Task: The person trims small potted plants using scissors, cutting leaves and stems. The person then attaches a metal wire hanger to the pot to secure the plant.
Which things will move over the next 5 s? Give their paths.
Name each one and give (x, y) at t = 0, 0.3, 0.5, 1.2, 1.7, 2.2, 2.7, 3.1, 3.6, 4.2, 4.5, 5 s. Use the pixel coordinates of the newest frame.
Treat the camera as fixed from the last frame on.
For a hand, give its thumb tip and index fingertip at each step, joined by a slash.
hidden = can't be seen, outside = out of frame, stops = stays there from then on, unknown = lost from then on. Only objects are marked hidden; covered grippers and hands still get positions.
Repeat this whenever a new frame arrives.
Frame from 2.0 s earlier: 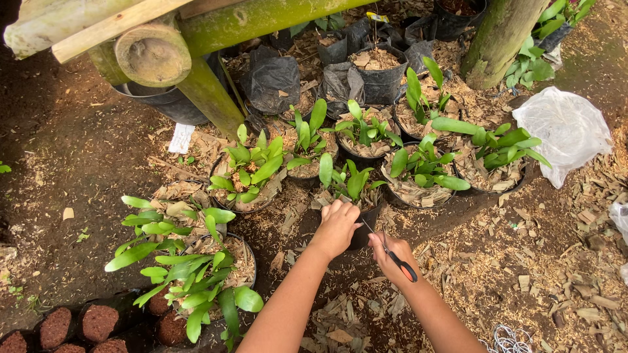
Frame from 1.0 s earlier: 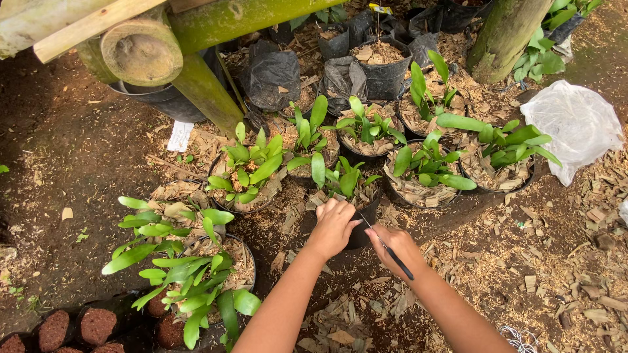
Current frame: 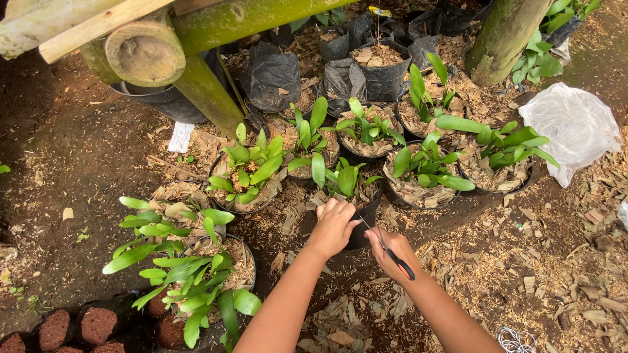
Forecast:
scissors with black and orange handles: (389, 251) (390, 247) (391, 249) (387, 243) (391, 243) (384, 240) (383, 242) (388, 243) (385, 247) (388, 242) (387, 240) (380, 241)
right hand: (369, 233)/(369, 235) (369, 233)/(372, 236) (367, 234)/(381, 233) (373, 221)/(355, 230) (374, 235)/(390, 230) (365, 220)/(355, 234) (360, 228)/(371, 229) (362, 232)/(372, 231) (372, 224)/(353, 229) (369, 231)/(380, 222) (364, 225)/(364, 235) (362, 223)/(350, 229)

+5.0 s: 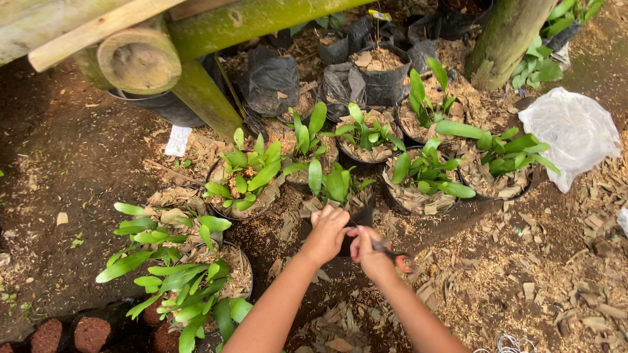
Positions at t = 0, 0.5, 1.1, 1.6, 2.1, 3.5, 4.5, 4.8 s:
scissors with black and orange handles: (379, 247) (377, 250) (389, 270) (374, 301) (372, 319) (421, 294) stops
small green plant in a black pot: (339, 203) (340, 200) (352, 218) (352, 243) (352, 231) (349, 228) (346, 236) (346, 236)
left hand: (344, 229)/(346, 228) (345, 227)/(348, 228) (353, 252)/(356, 249) (346, 275)/(357, 271) (329, 261)/(345, 252) (333, 239)/(319, 213) outside outside
right hand: (360, 228)/(348, 235) (353, 233)/(360, 236) (373, 250)/(354, 257) (373, 280)/(361, 274) (346, 313)/(342, 322) (363, 276)/(355, 248) outside outside

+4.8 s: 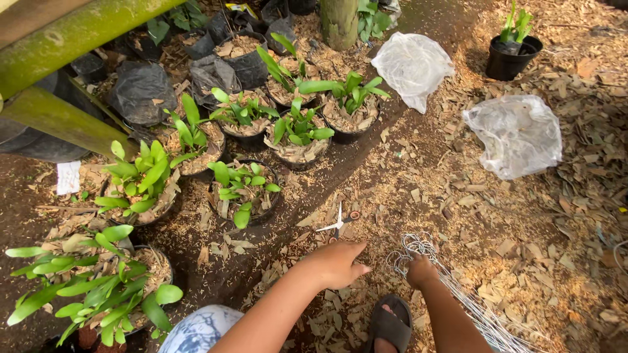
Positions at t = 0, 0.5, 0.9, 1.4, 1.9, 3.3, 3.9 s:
metal wire hanger with hook: hidden hidden (430, 161) (335, 195) (259, 139) (233, 173) (286, 149)
left hand: (366, 270)/(362, 241) (350, 247)/(330, 257) (365, 220)/(366, 226) (337, 200)/(356, 201) (259, 156)/(274, 155) (208, 136)/(219, 129) (285, 156)/(297, 157)
right hand: (406, 268)/(405, 260) (419, 248)/(417, 251) (428, 156)/(426, 148) (351, 256)/(348, 253) (321, 252)/(308, 269) (300, 283)/(303, 267) (320, 155)/(312, 140)

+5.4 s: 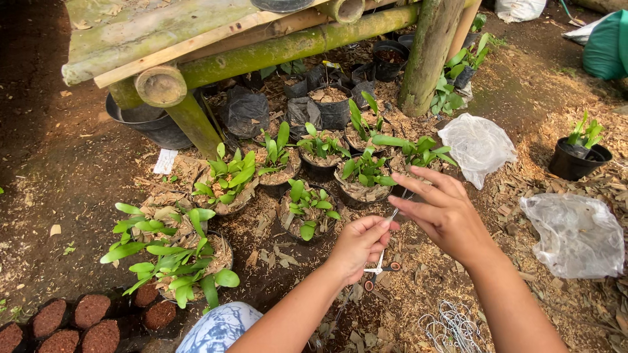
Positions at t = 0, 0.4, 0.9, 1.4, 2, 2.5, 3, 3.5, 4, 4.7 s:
metal wire hanger with hook: (390, 220) (392, 222) (376, 224) (360, 223) (334, 225) (361, 208) (327, 184) (323, 189) (331, 192) (349, 199)
left hand: (387, 223)/(396, 228) (391, 226)/(399, 232) (380, 217)/(389, 223) (366, 210)/(373, 216) (313, 185)/(320, 182) (345, 206)/(346, 214) (328, 187)/(330, 188) (322, 187)/(325, 186) (332, 195)/(337, 186) (352, 206)/(354, 194)
right hand: (403, 217)/(390, 200) (411, 214)/(399, 201) (393, 204)/(393, 203) (383, 204)/(383, 195) (345, 257)/(344, 242) (361, 247)/(353, 245) (336, 258)/(329, 256) (327, 213)/(329, 213) (344, 215)/(347, 212) (361, 226)/(364, 226)

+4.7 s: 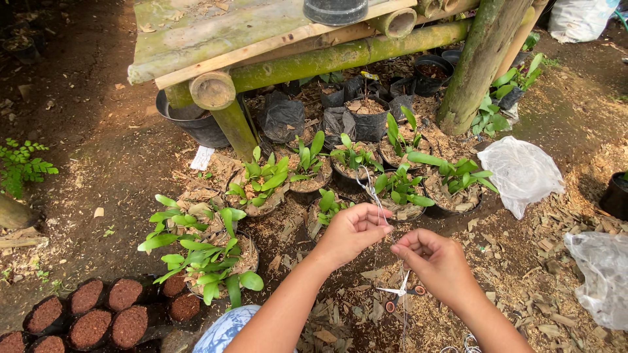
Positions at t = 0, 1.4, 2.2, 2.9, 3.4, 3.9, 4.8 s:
metal wire hanger with hook: (385, 222) (382, 225) (383, 225) (380, 225) (376, 225) (379, 228) (372, 225)
left hand: (388, 230)/(390, 216) (383, 233)/(384, 223) (381, 232)/(381, 224) (383, 231)/(384, 223) (377, 226)/(384, 219) (373, 226)/(383, 216) (370, 221)/(377, 214)
right hand: (395, 251)/(398, 251) (389, 253)/(384, 250) (397, 252)/(393, 243) (382, 259)/(385, 258) (382, 262)/(385, 256) (401, 267)/(396, 255) (383, 261)/(385, 254)

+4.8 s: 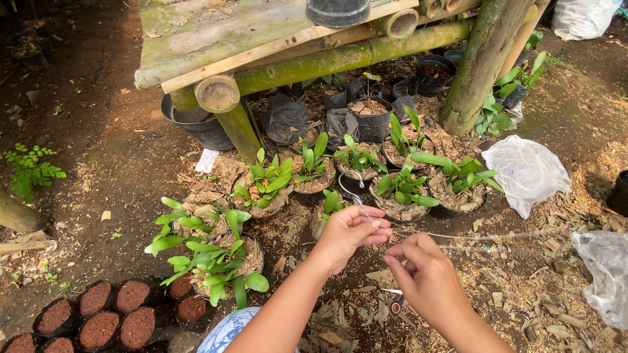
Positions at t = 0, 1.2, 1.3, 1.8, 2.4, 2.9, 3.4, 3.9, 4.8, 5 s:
metal wire hanger with hook: (377, 225) (368, 231) (367, 231) (358, 234) (343, 266) (322, 250) (335, 260) (329, 253) (333, 251) (334, 250)
left hand: (375, 221)/(381, 214) (372, 227)/(379, 223) (371, 227)/(378, 223) (363, 227)/(371, 222) (346, 275)/(357, 261) (322, 251)/(333, 237) (333, 264)/(345, 254) (330, 255)/(341, 247) (332, 253)/(343, 242) (333, 253)/(344, 242)
right hand: (388, 260)/(391, 253) (386, 262)/(386, 267) (391, 254)/(389, 258) (407, 249)/(405, 248) (371, 247)/(375, 248) (344, 288)/(344, 287) (337, 259)/(341, 257) (333, 255)/(337, 255) stops

